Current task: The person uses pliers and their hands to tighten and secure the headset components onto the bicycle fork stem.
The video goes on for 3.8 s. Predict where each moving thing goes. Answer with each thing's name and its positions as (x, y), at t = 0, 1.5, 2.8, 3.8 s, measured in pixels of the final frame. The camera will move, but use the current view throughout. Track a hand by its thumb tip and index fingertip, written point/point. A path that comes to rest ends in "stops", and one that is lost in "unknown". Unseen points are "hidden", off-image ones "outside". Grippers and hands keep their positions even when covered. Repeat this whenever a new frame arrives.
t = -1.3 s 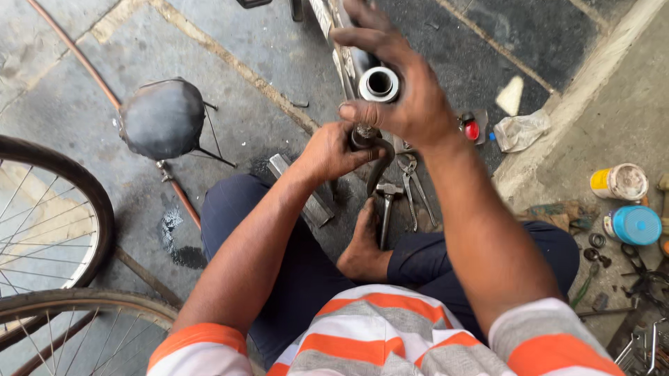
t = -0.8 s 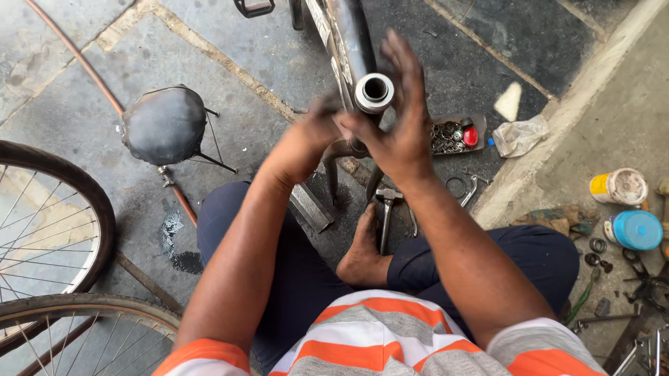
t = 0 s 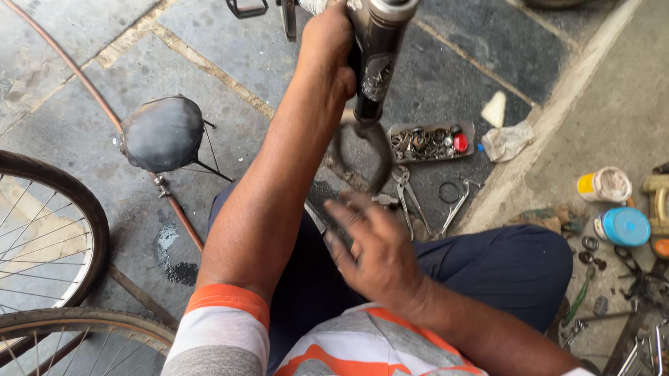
black bicycle frame: (374, 44) (369, 67) (370, 74) (362, 103)
bicycle front fork: (366, 138) (362, 148) (354, 142) (351, 171)
left hand: outside/(369, 10) (349, 19)/(366, 29) (348, 21)/(368, 39) (337, 73)/(336, 67)
right hand: (335, 231)/(336, 200) (357, 157)/(392, 116) (345, 149)/(366, 127) (356, 178)/(355, 157)

